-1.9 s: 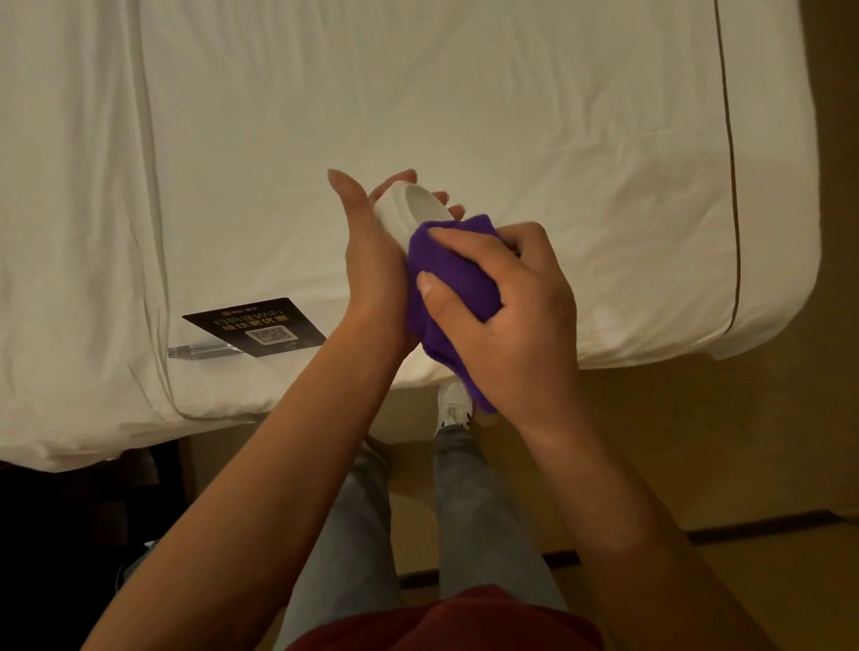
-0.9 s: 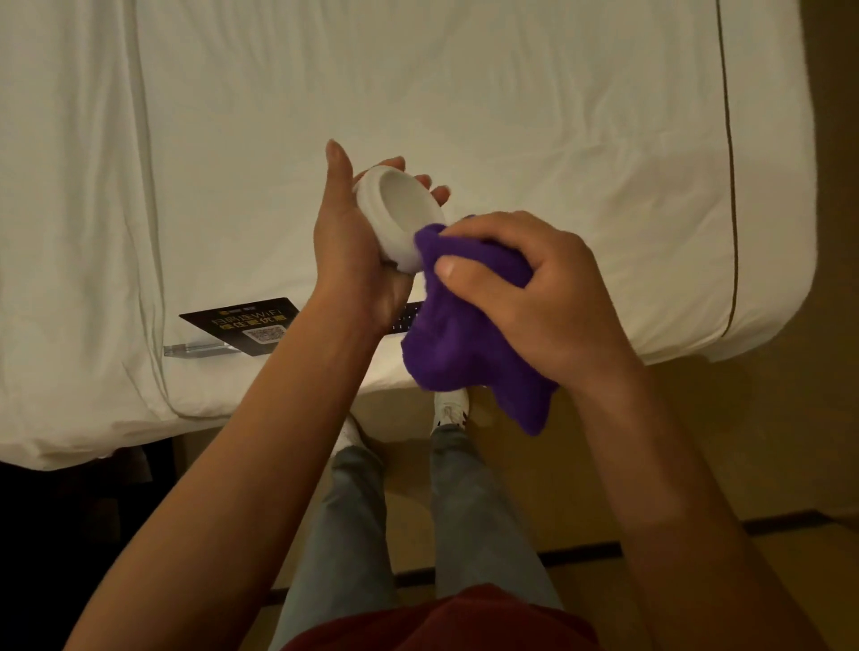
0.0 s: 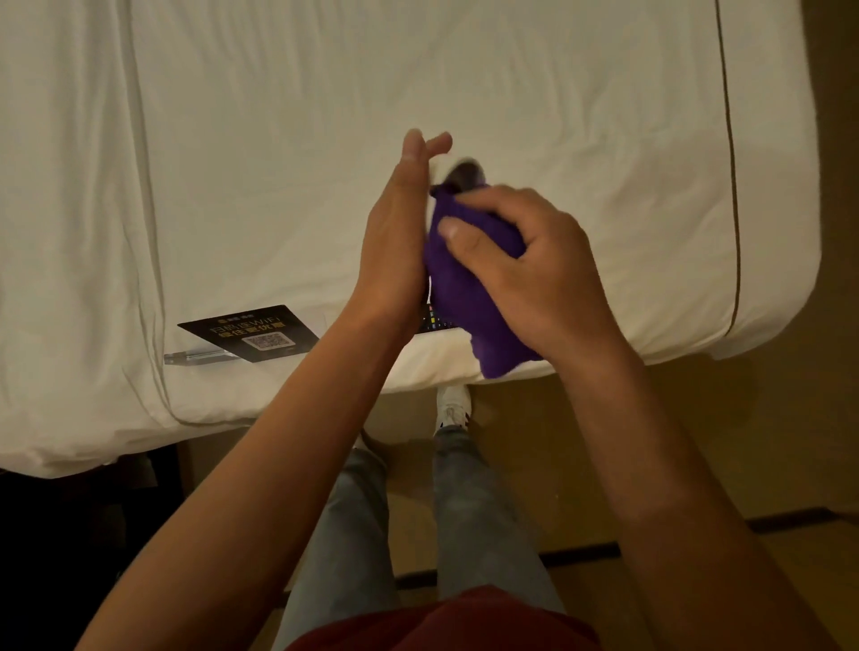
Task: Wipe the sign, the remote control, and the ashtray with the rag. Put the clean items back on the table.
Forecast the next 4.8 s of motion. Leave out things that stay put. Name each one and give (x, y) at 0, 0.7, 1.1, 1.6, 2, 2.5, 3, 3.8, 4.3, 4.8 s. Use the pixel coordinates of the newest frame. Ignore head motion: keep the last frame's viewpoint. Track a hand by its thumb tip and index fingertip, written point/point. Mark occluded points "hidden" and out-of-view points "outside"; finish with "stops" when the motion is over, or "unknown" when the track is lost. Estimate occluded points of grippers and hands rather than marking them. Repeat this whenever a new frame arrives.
purple rag: (475, 282) (567, 353) (573, 361) (526, 309) (202, 287) outside outside outside outside outside
white round ashtray: (472, 266) (490, 296) (505, 307) (499, 306) (494, 306) stops
left hand: (409, 147)/(457, 160) (484, 269)/(484, 277) (503, 298)/(505, 275) (458, 235)/(473, 245) (146, 297)/(147, 277) outside outside outside outside outside
right hand: (449, 221)/(445, 198) (583, 289)/(576, 280) (582, 302)/(575, 291) (521, 252)/(523, 226) (116, 195)/(142, 148) outside outside outside outside outside

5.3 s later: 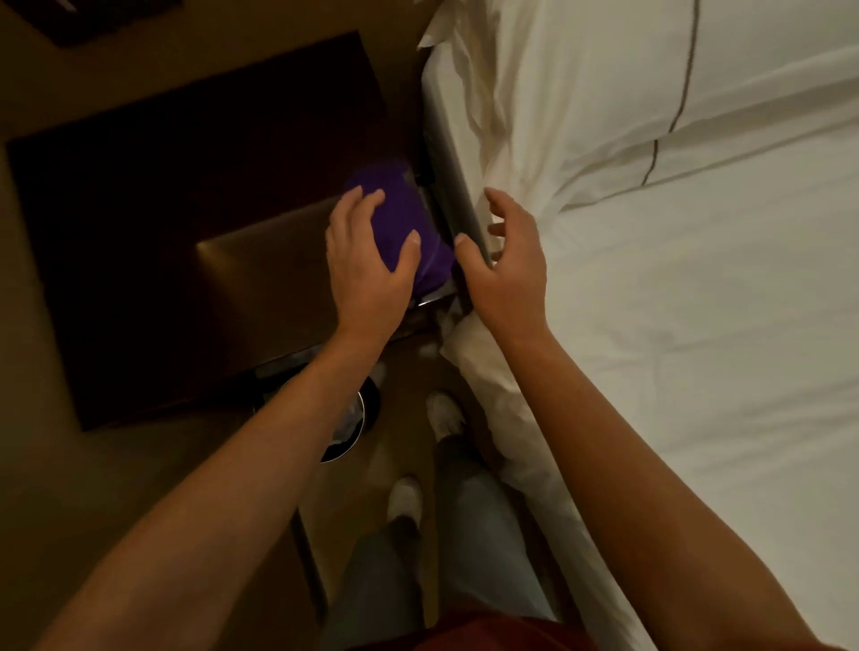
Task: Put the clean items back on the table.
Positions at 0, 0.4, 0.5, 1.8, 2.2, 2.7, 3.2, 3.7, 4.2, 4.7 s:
black WiFi QR code sign: outside outside outside outside outside (653, 449) (355, 191) (197, 41) (117, 34) (93, 46)
small slim dark packet: (666, 543) (666, 543) (667, 545) (679, 571) (671, 523) (475, 383) (185, 213) (47, 125) (27, 108) (29, 115)
left hand: (412, 232)/(382, 198) (611, 410)/(602, 378) (684, 483)/(675, 447) (705, 591)/(700, 577) (688, 545)/(694, 525) (468, 404)/(495, 374) (152, 217)/(161, 178) (14, 130)/(15, 97) (1, 106)/(8, 82) (7, 108)/(17, 88)
right hand: (464, 234)/(492, 193) (705, 507)/(751, 470) (792, 610)/(844, 580) outside outside (717, 479)/(725, 449) (403, 186)/(412, 159) (229, 23)/outside (132, 8)/outside (105, 24)/(112, 9)

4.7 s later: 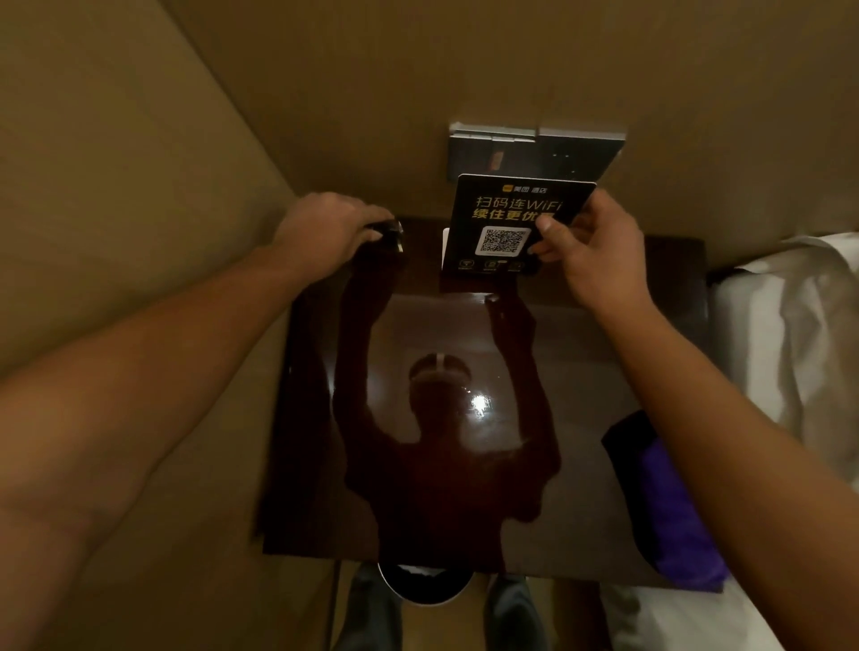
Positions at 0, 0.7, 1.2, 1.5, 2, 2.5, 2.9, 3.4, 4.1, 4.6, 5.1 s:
black WiFi QR code sign: (511, 226) (473, 219) (463, 214) stops
left hand: (379, 231)/(392, 209) (376, 228)/(386, 207) (368, 226)/(381, 205) (367, 233)/(380, 209) (369, 224)/(376, 189) (374, 187)/(370, 155) (459, 163)/(450, 128) outside/(846, 279) outside outside outside
right hand: (546, 220)/(553, 202) (499, 216)/(506, 203) (491, 208)/(498, 196) (491, 209)/(500, 195) (499, 214)/(515, 183) (557, 210)/(573, 172) (738, 227)/(759, 173) outside outside outside outside

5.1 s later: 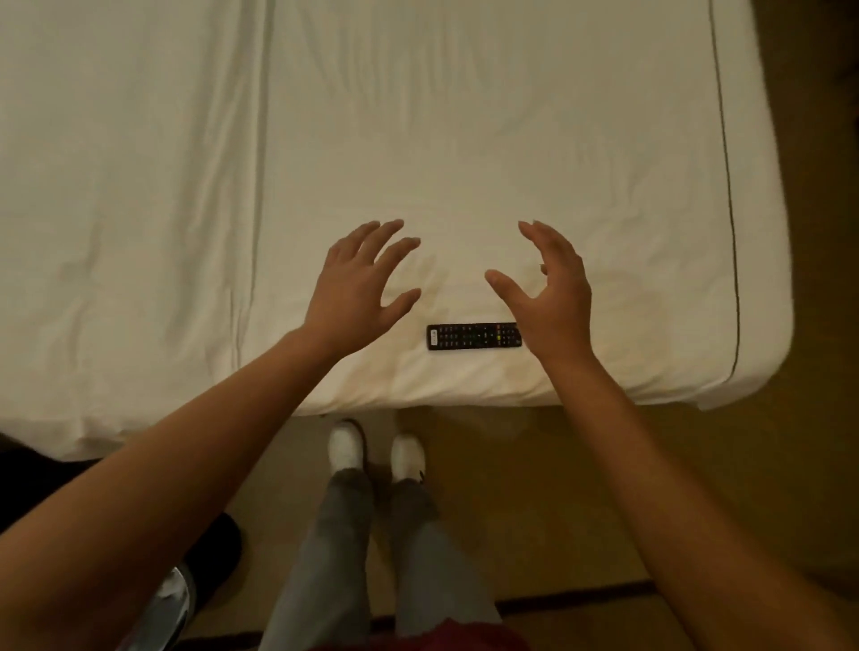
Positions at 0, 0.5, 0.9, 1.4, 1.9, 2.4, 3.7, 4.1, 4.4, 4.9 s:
white round ashtray: (551, 328) (551, 328) (551, 328) (546, 323) (412, 255) (11, 321) outside outside outside outside
black remote control: (475, 336) (475, 336) (480, 334) (471, 330) (328, 308) outside outside outside outside outside
left hand: (415, 292)/(408, 243) (501, 335)/(504, 291) (484, 354)/(484, 317) (477, 343)/(472, 313) (336, 329)/(313, 286) outside outside outside outside outside
right hand: (490, 268)/(522, 226) (565, 313)/(603, 282) (540, 339)/(571, 299) (532, 346)/(547, 299) (403, 291)/(406, 219) outside outside outside outside outside

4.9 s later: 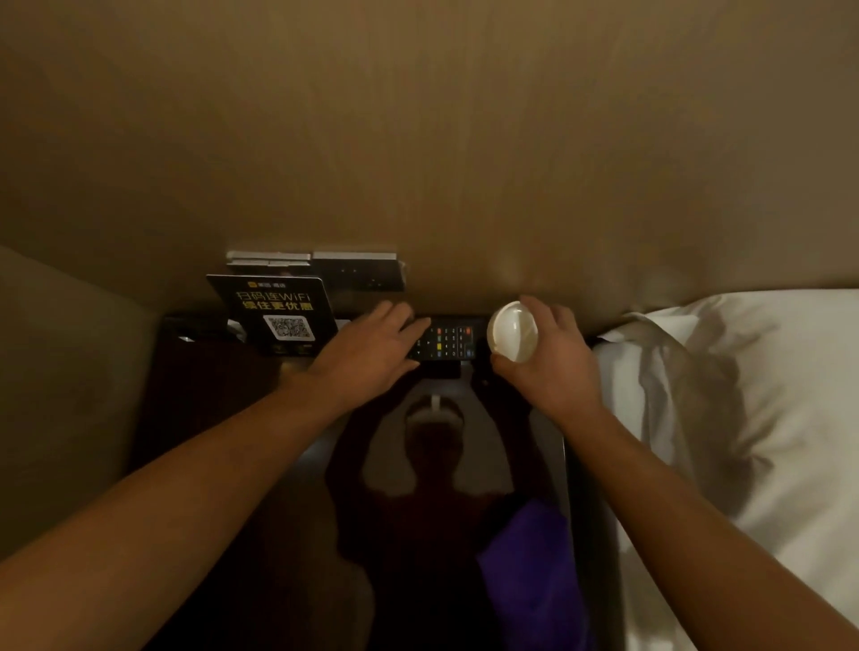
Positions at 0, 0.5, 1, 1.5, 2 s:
right hand: (491, 359)/(523, 296) (491, 364)/(517, 309) stops

